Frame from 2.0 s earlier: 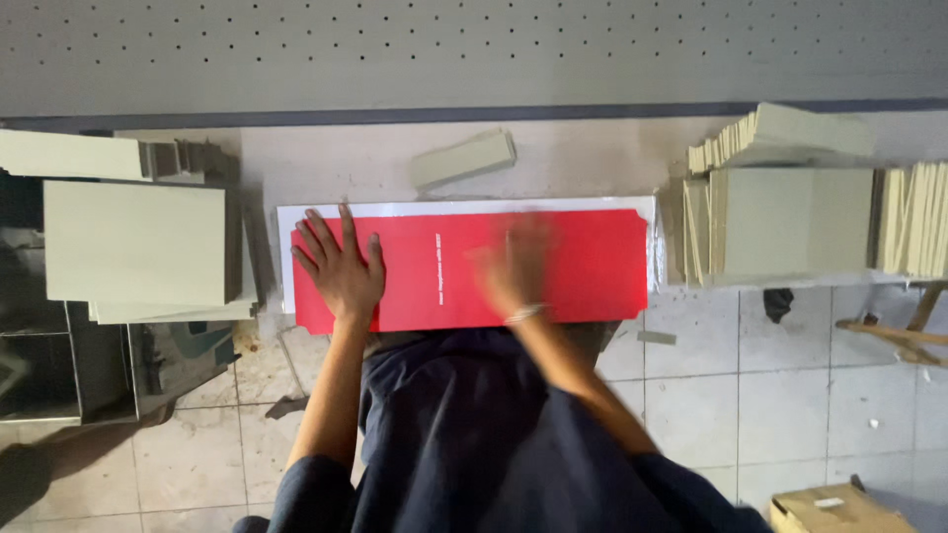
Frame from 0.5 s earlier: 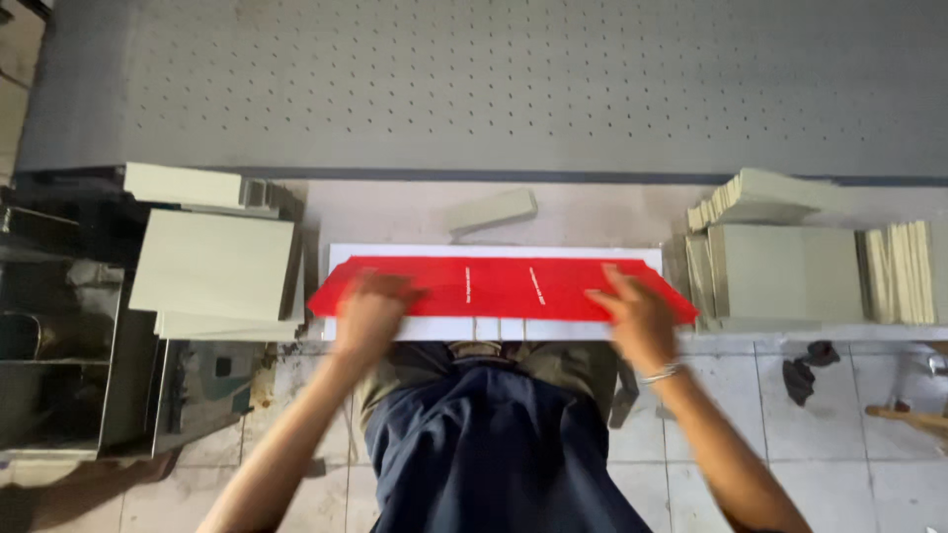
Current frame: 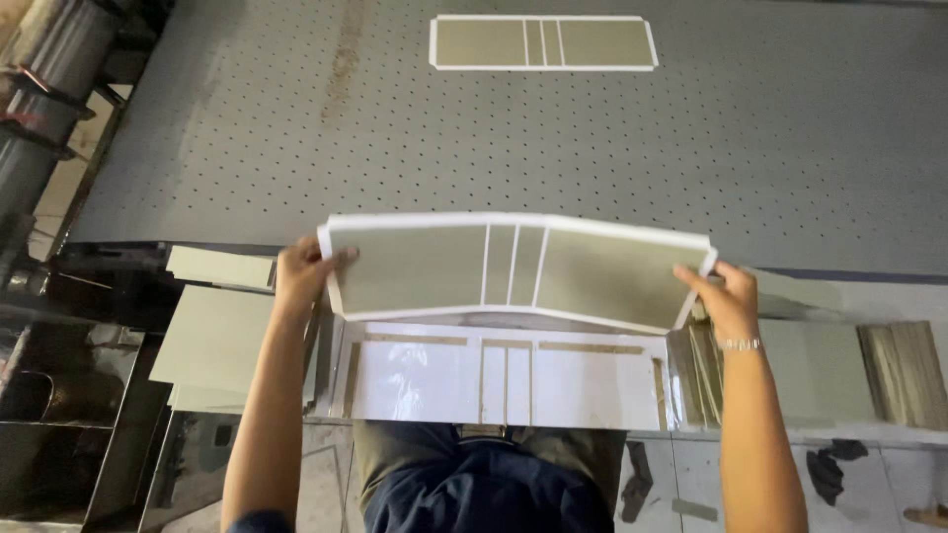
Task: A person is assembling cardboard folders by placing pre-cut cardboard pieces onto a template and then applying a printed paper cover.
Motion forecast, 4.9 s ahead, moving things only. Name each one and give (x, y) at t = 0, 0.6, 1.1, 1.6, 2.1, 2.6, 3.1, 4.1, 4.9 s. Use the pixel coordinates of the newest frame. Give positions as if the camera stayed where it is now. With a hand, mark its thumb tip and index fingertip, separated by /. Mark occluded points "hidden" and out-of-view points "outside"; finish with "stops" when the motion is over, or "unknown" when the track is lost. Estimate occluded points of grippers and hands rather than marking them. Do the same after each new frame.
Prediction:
red printed cover with cardboard backing: (514, 266) (673, 190) stops
large grey cardboard panel: (807, 370) (807, 370) (807, 370) (810, 404) (601, 398) (596, 389) stops
large grey cardboard panel: (222, 342) (222, 342) (222, 342) (222, 342) (222, 342) (222, 342) (228, 340) (419, 379) (418, 381)
left hand: (354, 255)/(342, 241) (429, 313)/(413, 291) (443, 402)/(426, 366) (446, 399)/(432, 366) (445, 395)/(435, 367) (328, 396)/(303, 351) (234, 383)/(245, 347) (440, 430)/(450, 398) (466, 315)/(463, 285)
right hand: (668, 270)/(687, 273) (613, 302)/(616, 300) (695, 415)/(738, 393) (783, 417)/(769, 389) (577, 436)/(561, 421) (578, 433)/(554, 412) (577, 438)/(560, 410) (561, 422)/(556, 410) (512, 298)/(504, 278)

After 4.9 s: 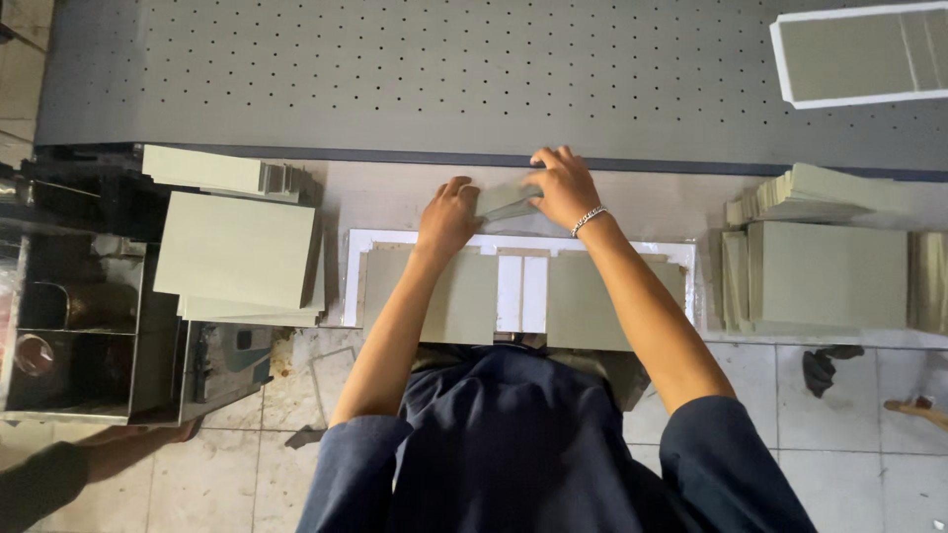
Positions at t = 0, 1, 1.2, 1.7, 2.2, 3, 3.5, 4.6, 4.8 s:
small pile of cardboard strips: (504, 200) (528, 187) (520, 197) stops
narrow cardboard spine strip: hidden (524, 174) (506, 248) (510, 293) stops
narrow cardboard spine strip: hidden (608, 237) (563, 286) (539, 295) stops
left hand: (479, 226)/(475, 193) (492, 219)/(494, 180) (507, 300)/(512, 258) (523, 327)/(518, 295) (512, 323)/(521, 297) (512, 313)/(518, 274) (514, 300)/(517, 272) (507, 282)/(491, 240) (529, 284)/(514, 239)
right hand: (530, 207)/(522, 184) (598, 268)/(626, 240) (557, 311)/(568, 290) (530, 321)/(546, 296) (531, 322)/(542, 295) (542, 296)/(536, 265) (537, 289)/(532, 266) (569, 292)/(611, 248) (545, 280)/(587, 237)

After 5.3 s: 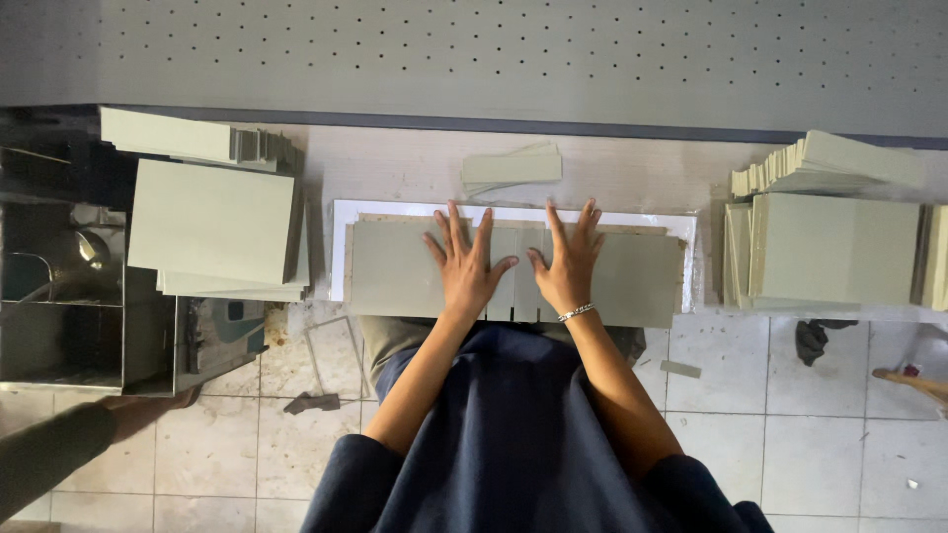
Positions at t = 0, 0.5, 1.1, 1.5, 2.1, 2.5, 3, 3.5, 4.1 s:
left hand: (518, 261)/(489, 209) (478, 247)/(458, 216) (426, 241)/(390, 206) (423, 239)/(386, 203) (419, 240)/(390, 207) (396, 244)/(401, 242) (401, 243)/(393, 232) stops
right hand: (528, 253)/(552, 204) (555, 250)/(582, 214) (593, 244)/(618, 219) (599, 241)/(620, 219) (602, 240)/(619, 224) stops

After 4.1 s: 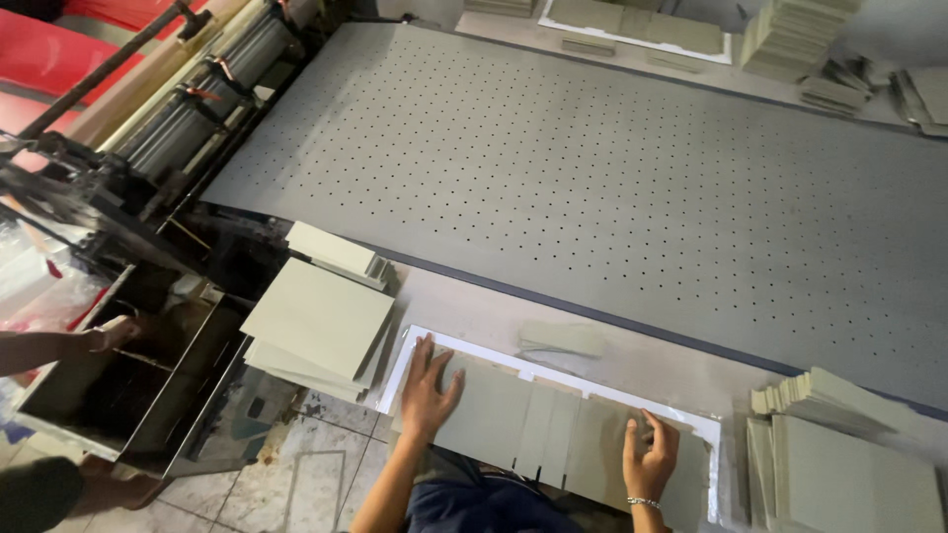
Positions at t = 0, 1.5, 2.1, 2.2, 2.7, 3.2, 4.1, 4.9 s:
left hand: (458, 372)/(452, 354) (456, 373)/(454, 354) (456, 375)/(452, 354) (457, 375)/(453, 355) (474, 384)/(473, 358) (499, 400)/(504, 372) stops
right hand: (633, 424)/(643, 412) (634, 424)/(643, 412) (632, 423)/(642, 411) (634, 424)/(643, 413) (630, 423)/(643, 410) (602, 428)/(624, 403) (609, 431)/(623, 408) (592, 340)/(593, 332)

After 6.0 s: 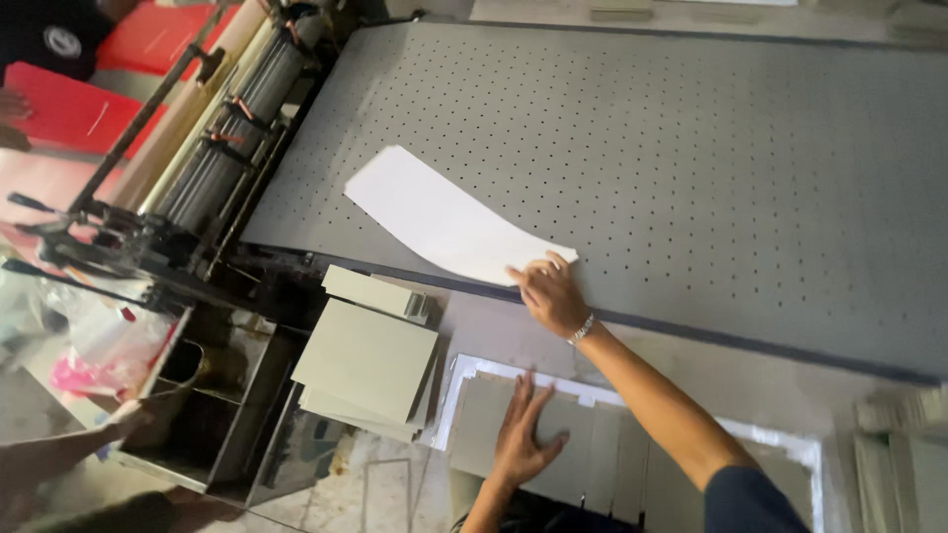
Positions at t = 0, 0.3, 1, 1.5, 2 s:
red printed cover sheet with white back: (447, 225) outside hidden outside (814, 532)
left hand: (563, 435)/(550, 385) (549, 377)/(484, 340) (466, 394)/(442, 352) (460, 413)/(470, 402) (453, 406)/(468, 388)
right hand: (525, 280)/(508, 269) (573, 350)/(555, 354) outside (801, 495)/(797, 472) (808, 500)/(802, 477)

